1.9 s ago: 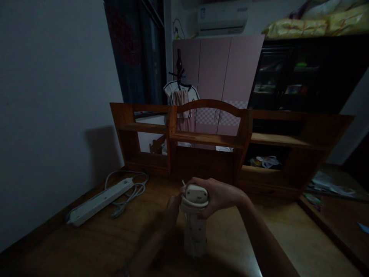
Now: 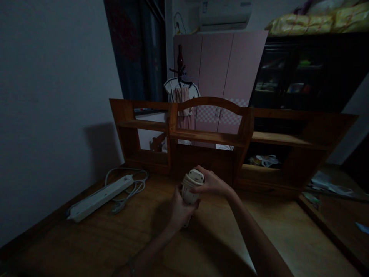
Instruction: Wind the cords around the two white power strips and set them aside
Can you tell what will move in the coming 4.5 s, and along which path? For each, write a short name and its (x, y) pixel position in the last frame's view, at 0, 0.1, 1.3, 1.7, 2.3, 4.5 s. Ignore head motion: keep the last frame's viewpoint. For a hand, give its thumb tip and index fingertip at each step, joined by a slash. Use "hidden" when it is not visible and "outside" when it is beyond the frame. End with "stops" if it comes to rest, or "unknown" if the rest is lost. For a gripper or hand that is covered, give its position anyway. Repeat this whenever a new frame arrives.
cream-white power strip with dark switch: (190, 200) (190, 200) (184, 200) (188, 212) (188, 222) (193, 230)
right hand: (194, 192)/(193, 176) (194, 192)/(193, 176) (183, 205)/(184, 185) (181, 184)/(189, 182) (193, 191)/(194, 176) (217, 227)/(215, 212)

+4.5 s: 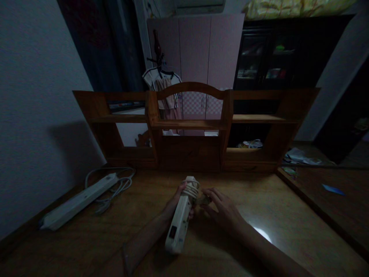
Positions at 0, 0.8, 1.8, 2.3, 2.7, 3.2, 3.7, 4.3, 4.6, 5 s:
cream-white power strip with dark switch: (182, 213) (182, 207) (185, 205) (186, 206) (185, 206) (186, 206) (194, 213) stops
left hand: (185, 183)/(195, 200) (179, 182)/(191, 194) (181, 182)/(191, 190) (181, 181)/(192, 190) (182, 182)/(192, 190) (182, 181)/(192, 189) (189, 185)/(202, 195) (197, 197)/(201, 192) (197, 196)/(200, 195) (197, 196)/(199, 189)
right hand: (205, 205)/(202, 193) (210, 202)/(206, 188) (209, 203)/(204, 201) (209, 204)/(205, 205) (209, 204)/(205, 206) (209, 204)/(206, 208) (201, 199)/(197, 199) (198, 213)/(198, 195) stops

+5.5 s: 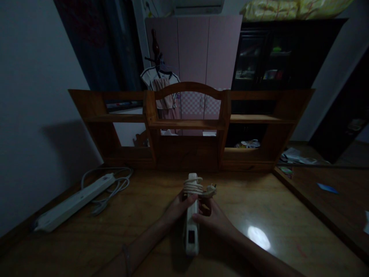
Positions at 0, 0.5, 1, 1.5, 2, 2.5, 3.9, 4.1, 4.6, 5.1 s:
cream-white power strip with dark switch: (192, 214) (192, 214) (194, 214) (195, 213) (198, 209) (242, 184) (237, 187) stops
left hand: (195, 195)/(197, 189) (193, 193)/(195, 188) (191, 191)/(196, 188) (191, 190)/(198, 188) (186, 186)/(193, 187) (184, 184)/(192, 192) (191, 195)/(194, 198) stops
right hand: (194, 216)/(196, 196) (195, 216)/(195, 196) (196, 216)/(195, 197) (197, 214)/(196, 197) (199, 208)/(199, 193) (237, 179)/(242, 176) (230, 179)/(243, 169) (231, 179)/(245, 166) (248, 168)/(253, 167) (251, 170)/(247, 172)

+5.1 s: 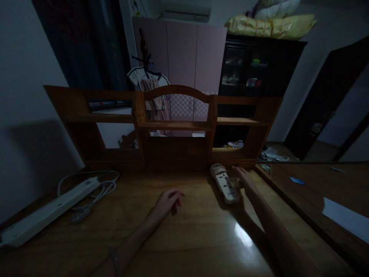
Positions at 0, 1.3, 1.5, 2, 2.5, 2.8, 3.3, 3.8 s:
right hand: (235, 167)/(232, 169) (218, 184)/(225, 170) (218, 182)/(226, 169) (217, 180)/(224, 168) (214, 181)/(221, 168) (216, 179)/(224, 168) stops

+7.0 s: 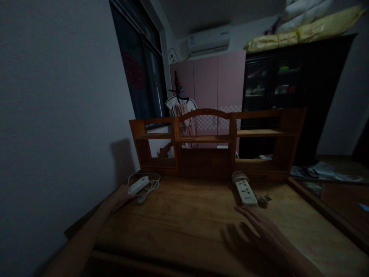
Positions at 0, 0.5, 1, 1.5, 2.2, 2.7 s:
white power strip with blue sockets: hidden (142, 157) (174, 118) (180, 128) (194, 190) (202, 190)
right hand: (248, 225)/(237, 211) (249, 222)/(237, 211) (226, 196)/(239, 172) (189, 232)/(182, 201) (270, 195)/(269, 199) (221, 191)/(222, 194)

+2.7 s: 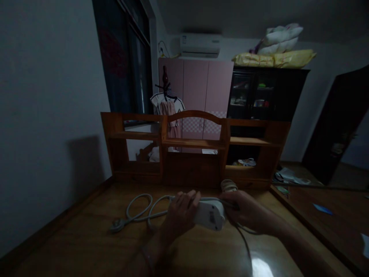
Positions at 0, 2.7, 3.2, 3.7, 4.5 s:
white power strip with blue sockets: (202, 212) (171, 189) (177, 193) (175, 197) (194, 216)
left hand: (192, 210)/(200, 194) (171, 187)/(180, 186) unknown
right hand: (223, 211)/(223, 214) (225, 151)/(224, 157) (219, 158)/(220, 164) (216, 162)/(217, 167) (210, 170)/(212, 172)

